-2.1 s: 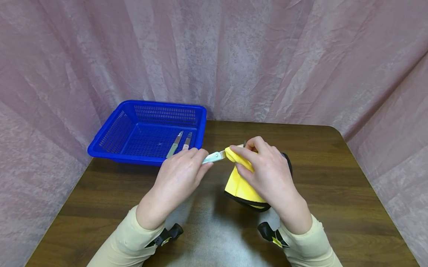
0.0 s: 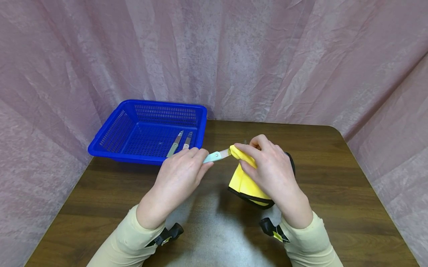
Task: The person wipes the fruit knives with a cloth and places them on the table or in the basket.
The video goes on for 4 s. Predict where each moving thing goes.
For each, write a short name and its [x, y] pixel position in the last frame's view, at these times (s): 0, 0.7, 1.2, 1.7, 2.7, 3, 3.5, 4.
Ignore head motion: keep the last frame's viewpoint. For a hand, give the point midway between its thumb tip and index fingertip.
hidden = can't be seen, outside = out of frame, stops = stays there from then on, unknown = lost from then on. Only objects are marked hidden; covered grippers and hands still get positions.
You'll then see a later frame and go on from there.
light blue fruit knife: [217, 156] [217, 156] [217, 156] [217, 155] [198, 147] [186, 140] [174, 135] [167, 130]
yellow cloth with black trim: [250, 180] [254, 178] [257, 176] [259, 175] [258, 178] [260, 180] [258, 182] [254, 181]
left hand: [207, 162] [207, 162] [207, 162] [209, 160] [188, 151] [178, 146] [165, 143] [159, 138]
right hand: [238, 154] [243, 150] [246, 148] [251, 146] [248, 149] [247, 152] [246, 154] [241, 156]

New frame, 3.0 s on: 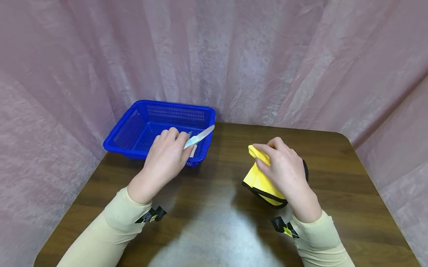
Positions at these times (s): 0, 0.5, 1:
light blue fruit knife: [195, 139] [184, 134] [177, 129]
left hand: [187, 144] [175, 141] [169, 137]

